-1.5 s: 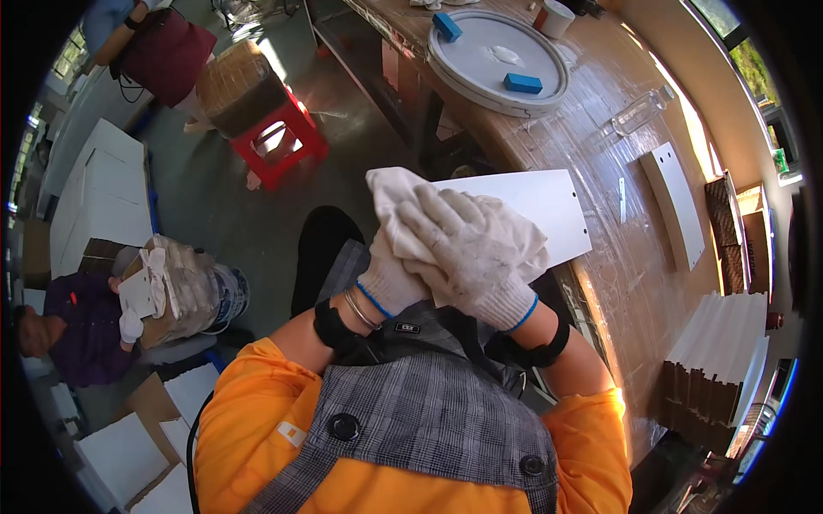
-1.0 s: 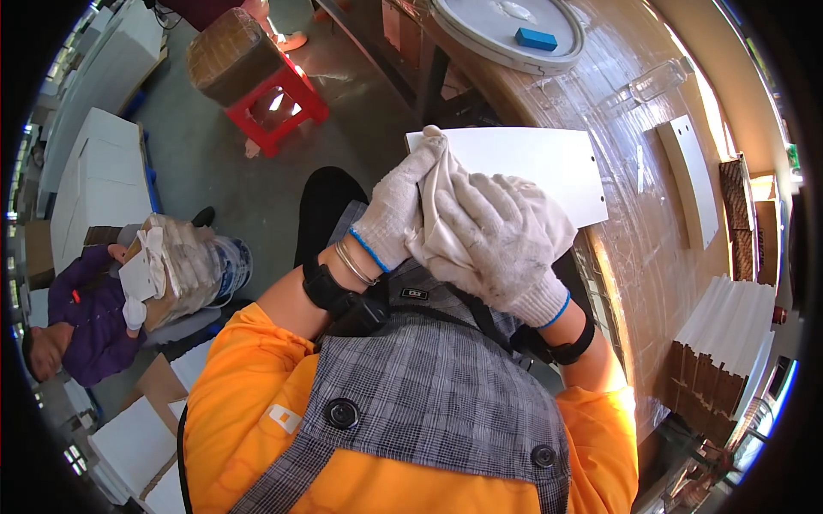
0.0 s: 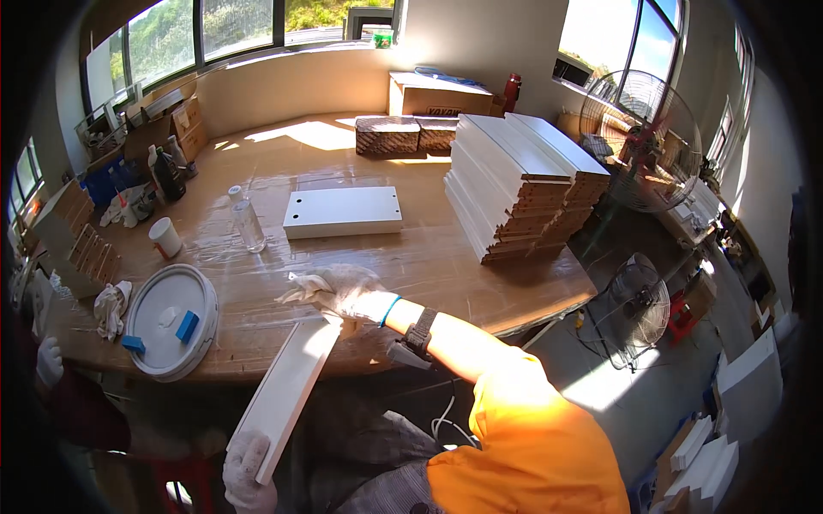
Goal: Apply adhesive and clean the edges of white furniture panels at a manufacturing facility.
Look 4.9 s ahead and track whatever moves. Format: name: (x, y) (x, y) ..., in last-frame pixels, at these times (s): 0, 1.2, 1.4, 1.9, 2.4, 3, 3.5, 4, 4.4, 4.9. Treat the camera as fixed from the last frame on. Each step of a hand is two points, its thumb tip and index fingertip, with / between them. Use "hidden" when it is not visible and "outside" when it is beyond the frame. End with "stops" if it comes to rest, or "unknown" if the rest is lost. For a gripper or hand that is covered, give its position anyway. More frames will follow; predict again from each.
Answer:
white furniture panel with drilled holes: (285, 392) (286, 408) (284, 407) (280, 411) (262, 415) (263, 413) (256, 418) (236, 422) (232, 417) (229, 417)
off-white wiping cloth: (324, 288) (375, 284) (368, 286) stops
small blue block: (188, 326) (188, 326) (188, 326) (188, 326) (171, 322) (201, 343) (200, 367) (224, 450) (233, 458) (229, 456)
left hand: (266, 457)/(254, 435) (279, 457)/(257, 440) (278, 458)/(268, 441) (251, 464)/(279, 444) (272, 470)/(269, 436) (296, 469)/(256, 434) (288, 467)/(251, 433) (277, 463)/(248, 431) stops
right hand: (307, 305)/(301, 301) (378, 271)/(372, 250) (342, 310)/(328, 284) (204, 338)/(187, 321) (176, 328)/(169, 316) (201, 328)/(193, 353) (183, 343)/(181, 347) (244, 454)/(202, 446) (256, 454)/(215, 461) (253, 454)/(213, 461)

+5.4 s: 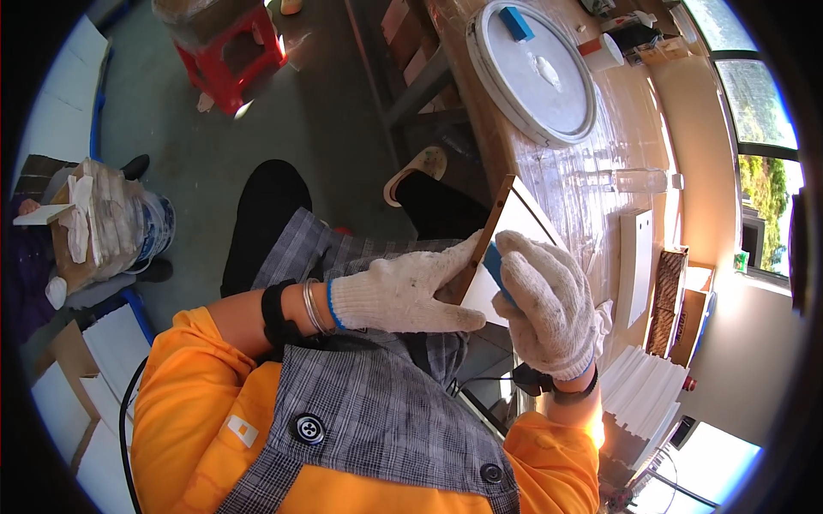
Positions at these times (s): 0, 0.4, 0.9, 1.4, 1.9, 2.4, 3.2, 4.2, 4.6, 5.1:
white furniture panel with drilled holes: (514, 225) (520, 266) (522, 279) (498, 280) (528, 272) (518, 299) (519, 316) (518, 328) (522, 313) (533, 283)
small blue block: (496, 270) (609, 280) (594, 357) (573, 370) (587, 365) (595, 374) (580, 318) (538, 248) (576, 275) (516, 388)
left hand: (484, 324)/(480, 228) (476, 284)/(476, 233) (465, 208)/(480, 236) (446, 251)/(446, 242) (463, 270)/(462, 243) (455, 263)/(505, 234) (481, 303)/(483, 274) (505, 342)/(496, 300) (507, 331)/(501, 294) (515, 299)/(512, 257)
right hand: (505, 292)/(499, 253) (615, 290)/(646, 249) (609, 366)/(620, 338) (583, 383)/(596, 365) (595, 377)/(601, 358) (608, 387)/(613, 358) (607, 325)/(591, 290) (537, 248)/(557, 197) (567, 283)/(607, 236) (492, 392)/(545, 378)

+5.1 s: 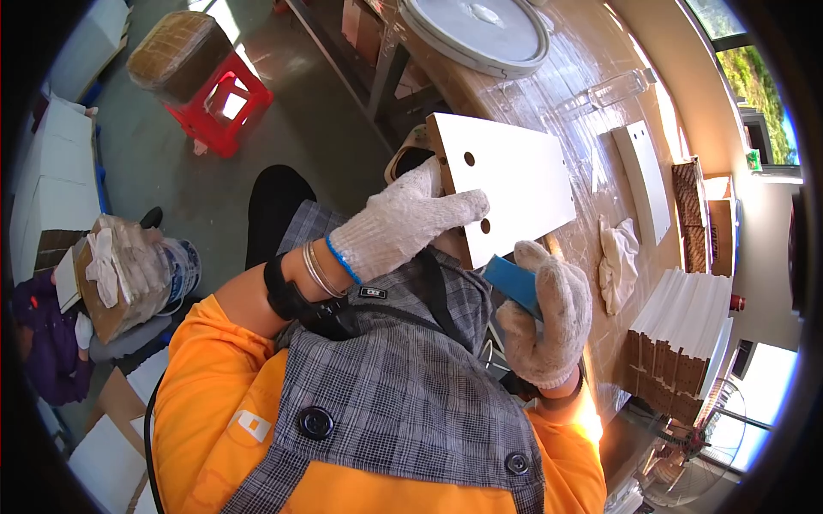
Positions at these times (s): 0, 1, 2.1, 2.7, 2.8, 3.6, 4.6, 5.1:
white furniture panel with drilled holes: (509, 182) (511, 187) (483, 189) (480, 190) (481, 190) (483, 191) stops
small blue block: (513, 283) (508, 296) (577, 244) (594, 228) (591, 227) (603, 172) (571, 162) (570, 166)
left hand: (489, 196)/(485, 169) (489, 204)/(483, 178) (407, 202)/(412, 193) (403, 208)/(406, 197) (403, 208)/(407, 198) (410, 210)/(415, 199) (415, 211)/(419, 202) (421, 214)/(427, 206)
right hand: (497, 304)/(536, 258) (491, 318)/(509, 292) (580, 249)/(604, 225) (593, 233)/(614, 215) (590, 234)/(610, 214) (602, 176)/(620, 151) (582, 179)/(574, 143) (581, 178)/(574, 148)

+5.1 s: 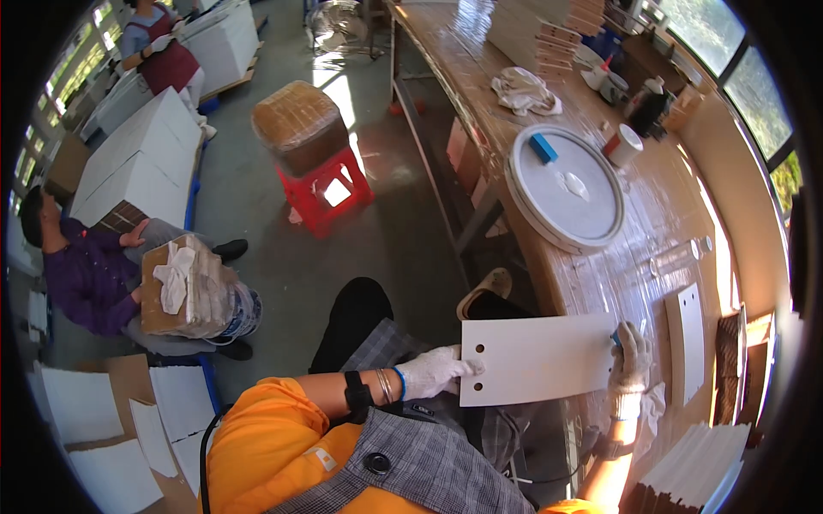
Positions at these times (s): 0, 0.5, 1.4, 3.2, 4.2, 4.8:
left hand: (481, 366)/(488, 358) (489, 360)/(497, 359) (497, 365)/(504, 368) stops

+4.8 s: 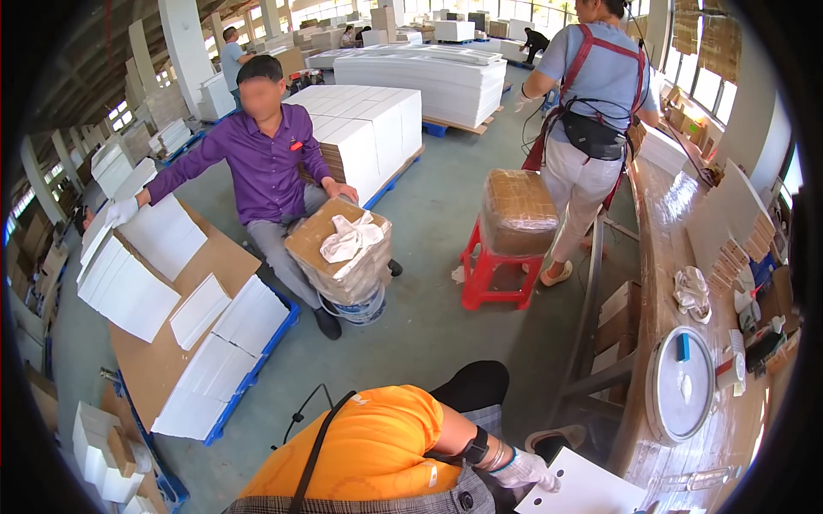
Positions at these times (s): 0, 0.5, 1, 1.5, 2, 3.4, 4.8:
left hand: (557, 486)/(554, 489) (557, 487)/(557, 490) (558, 487)/(559, 491) (559, 488)/(558, 489) (558, 487)/(558, 489) (547, 484)/(549, 487) (540, 489)/(542, 489)

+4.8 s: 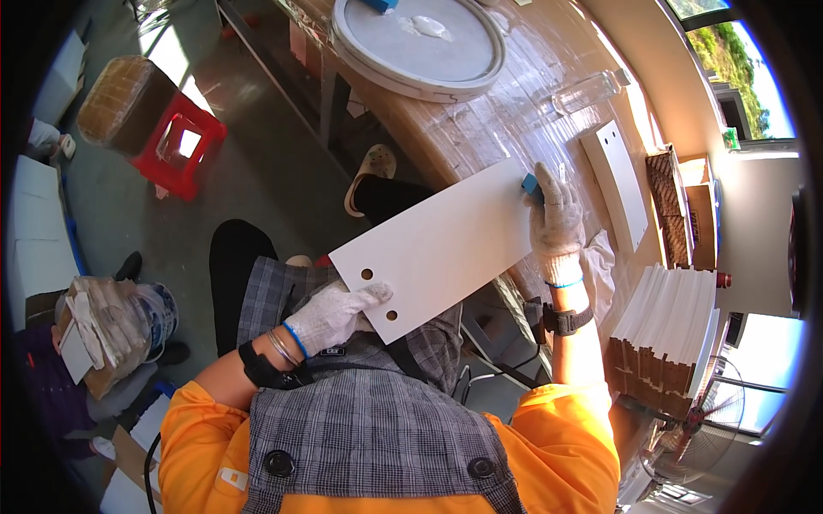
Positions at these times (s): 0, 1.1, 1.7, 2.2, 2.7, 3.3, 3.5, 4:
white furniture panel with drilled holes: (440, 248) (442, 248) (432, 254) (443, 242) (601, 348) (585, 343) (689, 367) (711, 377)
small blue block: (531, 186) (536, 189) (453, 45) (446, 61) stops
left hand: (383, 291)/(392, 277) (385, 291)/(392, 277) (387, 284)/(396, 277) (400, 265)/(408, 250) (558, 392)/(587, 333) (546, 430)/(572, 385) (543, 381)/(560, 340) (489, 274)/(491, 245)
right hand: (532, 202)/(538, 168) (542, 202)/(545, 170) (432, 98)/(441, 52) (466, 223)/(481, 204) (562, 411)/(559, 369) (567, 427)/(582, 419) (646, 441)/(652, 431) (702, 411)/(701, 408)

